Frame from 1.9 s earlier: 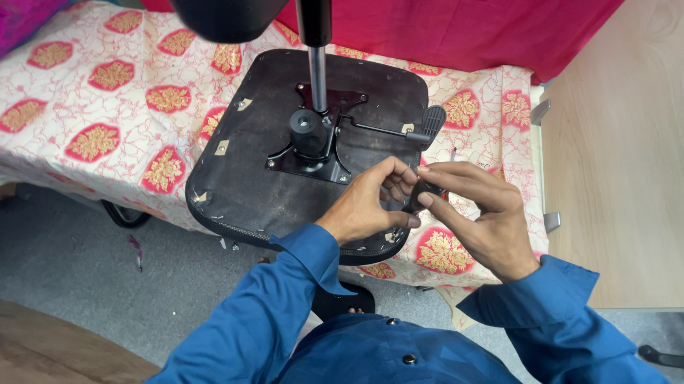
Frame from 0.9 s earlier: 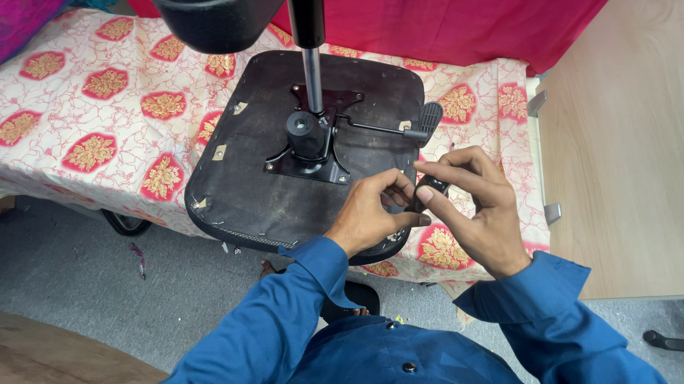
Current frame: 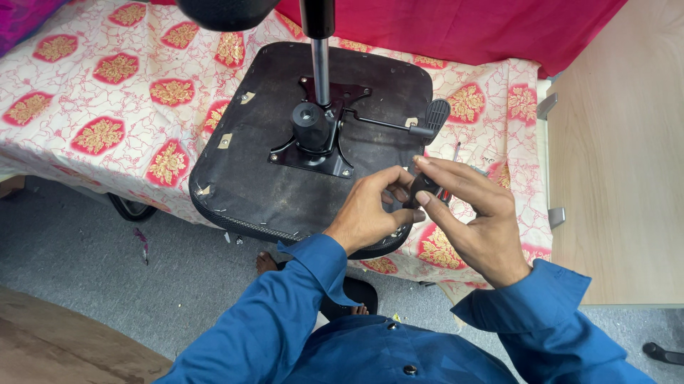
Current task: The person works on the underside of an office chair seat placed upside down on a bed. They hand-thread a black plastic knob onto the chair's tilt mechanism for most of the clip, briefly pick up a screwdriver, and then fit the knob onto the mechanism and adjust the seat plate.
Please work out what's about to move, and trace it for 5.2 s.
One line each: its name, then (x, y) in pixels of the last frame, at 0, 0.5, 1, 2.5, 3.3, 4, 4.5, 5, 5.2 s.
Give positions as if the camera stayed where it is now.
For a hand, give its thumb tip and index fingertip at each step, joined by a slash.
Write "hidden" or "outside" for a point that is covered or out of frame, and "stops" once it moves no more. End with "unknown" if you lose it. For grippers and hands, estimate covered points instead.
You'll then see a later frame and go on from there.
right hand: (420, 198)/(419, 161) (426, 201)/(421, 159) (419, 196)/(418, 165) (418, 193)/(413, 162) (422, 188)/(416, 155) stops

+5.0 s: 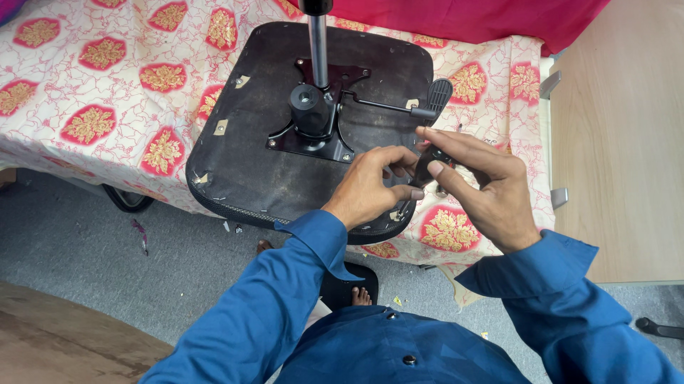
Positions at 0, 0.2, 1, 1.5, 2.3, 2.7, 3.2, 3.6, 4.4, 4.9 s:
left hand: (423, 199)/(418, 171) (431, 207)/(415, 175) (438, 206)/(420, 173) (430, 204)/(419, 172) (435, 204)/(418, 171) (428, 203)/(420, 177) (435, 208)/(416, 175) (426, 202)/(421, 171) stops

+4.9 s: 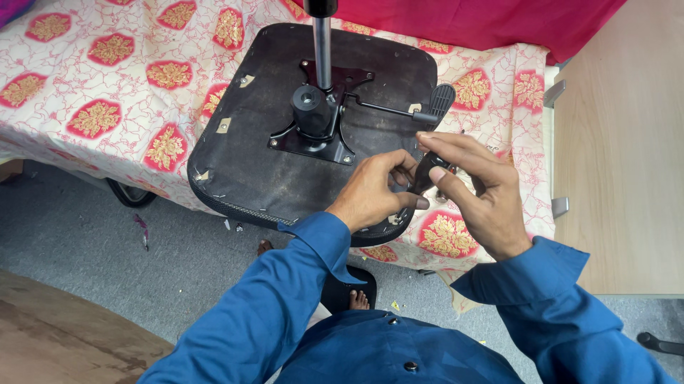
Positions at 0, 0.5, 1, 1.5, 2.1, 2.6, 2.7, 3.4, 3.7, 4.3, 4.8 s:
left hand: (426, 210)/(414, 180) (426, 212)/(412, 186) (429, 213)/(411, 180) (431, 213)/(420, 167) (431, 210)/(423, 165) (425, 208)/(419, 175) (427, 207)/(418, 165) (432, 212)/(422, 173) (427, 218)/(414, 186) (435, 213)/(420, 178) (428, 210)/(415, 177)
right hand: (433, 174)/(425, 143) (425, 177)/(426, 149) (427, 173)/(427, 148) (434, 170)/(425, 143) (436, 170)/(430, 143) (436, 171)/(427, 142) (433, 173)/(424, 143) (421, 170)/(419, 142) (418, 175)/(421, 150) (420, 175)/(422, 150) (427, 170)/(423, 141)

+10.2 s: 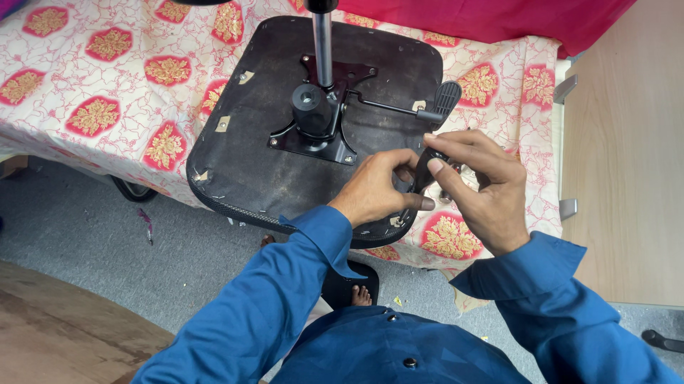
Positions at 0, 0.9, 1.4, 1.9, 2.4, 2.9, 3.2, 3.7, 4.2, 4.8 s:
right hand: (434, 166)/(429, 139) (429, 170)/(430, 142) (437, 167)/(430, 138) (435, 171)/(423, 141) (423, 178)/(426, 151) (434, 178)/(426, 148) (428, 182)/(427, 154) (438, 176)/(428, 146) (426, 175)/(427, 150) (434, 172)/(429, 141)

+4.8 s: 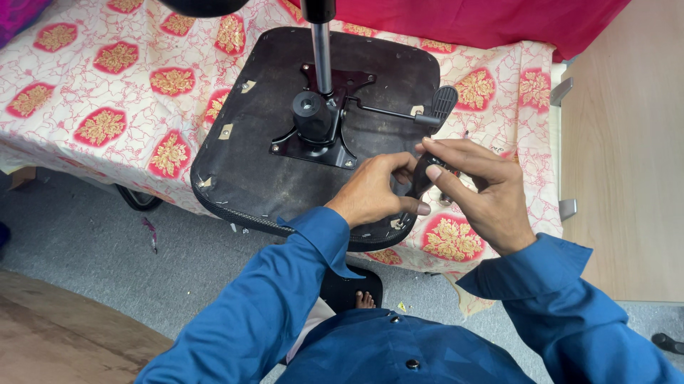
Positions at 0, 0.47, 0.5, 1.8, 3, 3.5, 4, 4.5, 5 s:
left hand: (427, 213)/(419, 181) (423, 212)/(414, 187) (422, 212)/(413, 187) (433, 217)/(415, 182) (426, 210)/(415, 186) (436, 214)/(420, 183) (430, 209)/(420, 166) (424, 211)/(414, 186) (429, 216)/(416, 189)

